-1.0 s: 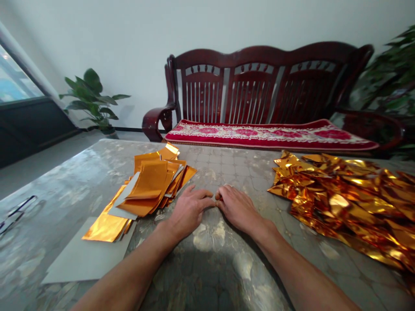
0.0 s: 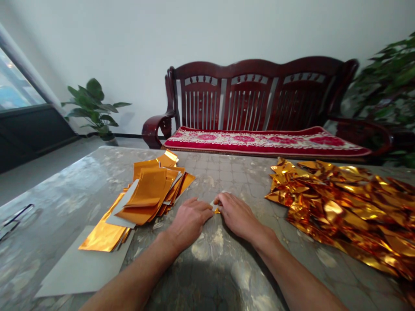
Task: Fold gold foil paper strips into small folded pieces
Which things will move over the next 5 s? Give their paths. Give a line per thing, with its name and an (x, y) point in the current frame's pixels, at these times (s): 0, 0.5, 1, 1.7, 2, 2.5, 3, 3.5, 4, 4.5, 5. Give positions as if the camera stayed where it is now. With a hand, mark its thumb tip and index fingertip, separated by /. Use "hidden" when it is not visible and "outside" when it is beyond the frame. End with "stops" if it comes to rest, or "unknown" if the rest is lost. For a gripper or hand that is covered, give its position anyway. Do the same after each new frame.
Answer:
left hand: (207, 216)/(215, 218) (212, 219)/(212, 219) (219, 222)/(224, 217) (217, 220)/(219, 220) (223, 226)/(224, 217) (211, 208)/(208, 213) (207, 207)/(200, 199) (203, 204)/(202, 204) (204, 205)/(205, 210) (206, 211)/(207, 214) (210, 208)/(207, 204)
right hand: (221, 207)/(216, 205) (225, 204)/(221, 200) (227, 204)/(222, 199) (233, 201)/(226, 201) (232, 202)/(225, 202) (223, 207)/(220, 207) (225, 206)/(221, 200) (226, 204)/(223, 206) (227, 205)/(224, 208) (229, 207)/(224, 213) (224, 208)/(226, 207)

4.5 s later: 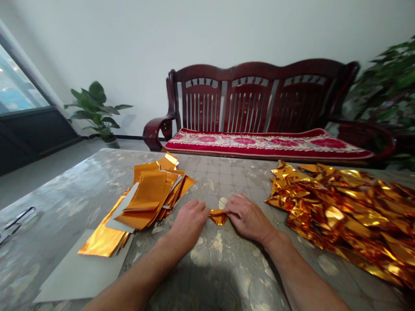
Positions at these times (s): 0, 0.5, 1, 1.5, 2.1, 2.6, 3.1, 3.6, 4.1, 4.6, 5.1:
small folded gold foil paper: (218, 216) (217, 216) (217, 217) (200, 212) (202, 219) (213, 214) (214, 214) (213, 215) (215, 216) (221, 202) (222, 200)
left hand: (205, 216)/(206, 218) (209, 212)/(206, 208) (209, 212)/(207, 213) (210, 195)/(204, 189) (216, 208)/(218, 209) (217, 204)/(215, 211) (222, 203)/(219, 209) (221, 202)/(218, 213) (217, 205)/(216, 211) (201, 186)/(214, 199) (210, 197)/(214, 205)
right hand: (228, 211)/(224, 217) (224, 212)/(225, 211) (226, 215)/(226, 213) (213, 209)/(211, 214) (219, 204)/(221, 212) (221, 200)/(220, 206) (222, 197)/(218, 203) (219, 200)/(217, 203) (218, 199)/(220, 206) (234, 190)/(232, 197) (234, 190)/(232, 196)

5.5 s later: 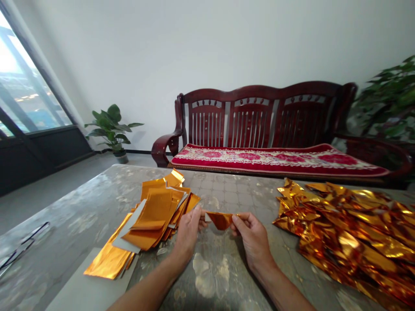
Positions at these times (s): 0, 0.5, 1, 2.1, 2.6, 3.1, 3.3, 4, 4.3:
left hand: (203, 206)/(209, 220) (212, 212)/(212, 211) (213, 215)/(206, 219) (211, 219)/(214, 218) (211, 220)/(215, 221) (209, 219)/(214, 219) (209, 219)/(215, 220) (215, 221)/(214, 228) (212, 221)/(214, 216)
right hand: (233, 214)/(236, 218) (234, 213)/(237, 219) (231, 218)/(235, 223) (231, 225)/(225, 225) (234, 224)/(223, 223) (234, 223)/(222, 222) (234, 225)/(222, 222) (229, 223)/(225, 222) (230, 223)/(224, 219)

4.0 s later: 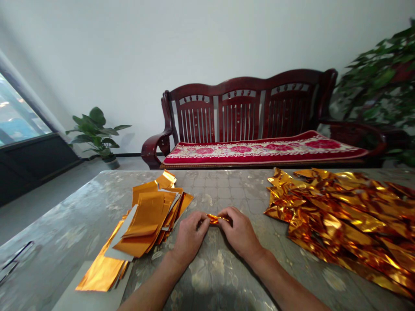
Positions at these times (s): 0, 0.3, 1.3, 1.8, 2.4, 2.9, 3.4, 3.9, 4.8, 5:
small folded gold foil paper: (214, 219) (213, 220) (214, 215) (220, 222) (223, 221) (222, 220) (222, 221) (222, 222) (221, 214) (222, 215)
left hand: (207, 218)/(208, 225) (206, 218)/(206, 213) (208, 212)/(211, 211) (215, 217)/(216, 220) (220, 216)/(221, 220) (221, 215)/(221, 220) (222, 216)/(223, 223) (222, 217)/(224, 222) (219, 215)/(217, 209) (220, 217)/(216, 209)
right hand: (222, 218)/(218, 218) (223, 219)/(217, 215) (222, 213)/(216, 212) (226, 216)/(221, 220) (230, 217)/(223, 219) (229, 214)/(225, 219) (229, 215)/(225, 219) (227, 216)/(224, 221) (229, 213)/(224, 212) (229, 215)/(225, 210)

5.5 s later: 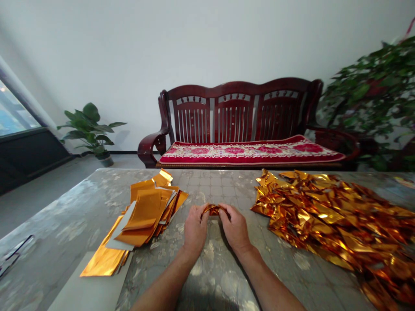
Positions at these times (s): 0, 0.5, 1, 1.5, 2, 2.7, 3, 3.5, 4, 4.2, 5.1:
small folded gold foil paper: (213, 209) (215, 210) (217, 209) (218, 210) (218, 211) (214, 219) (214, 219) (214, 220) (214, 220) (214, 219) (220, 212)
left hand: (207, 211)/(210, 204) (211, 208)/(214, 209) (215, 208)/(216, 218) (218, 210)/(217, 221) (215, 210)/(217, 216) (211, 210)/(211, 212) (211, 210)/(211, 215) (212, 211)/(211, 215) (209, 210)/(209, 216) (209, 208)/(208, 215) (215, 215)/(218, 210)
right hand: (222, 210)/(217, 205) (217, 213)/(214, 206) (224, 208)/(218, 205) (225, 207)/(219, 205) (225, 206)/(222, 209) (219, 213)/(216, 215) (218, 212)/(216, 214) (219, 214)/(217, 216) (218, 215)/(214, 216) (219, 214)/(213, 214) (222, 207)/(223, 207)

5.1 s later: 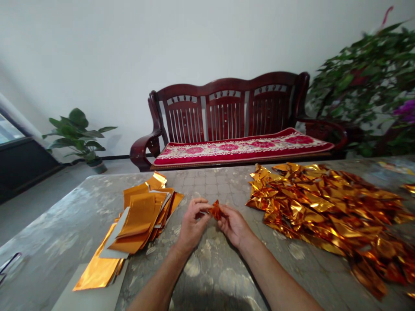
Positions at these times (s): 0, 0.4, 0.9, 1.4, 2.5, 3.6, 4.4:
small folded gold foil paper: (215, 211) (213, 212) (210, 215) (210, 210) (207, 211) (207, 206) (210, 211)
left hand: (210, 214)/(212, 209) (208, 212)/(208, 215) (208, 211)/(207, 216) (208, 211)/(208, 208) (206, 211)/(207, 212) (199, 205)/(200, 208) (203, 210)/(207, 207)
right hand: (217, 205)/(217, 205) (215, 208)/(214, 208) (213, 210)/(209, 211) (214, 206)/(213, 210) (211, 210)/(208, 211) (215, 206)/(209, 205) (217, 208)/(211, 206)

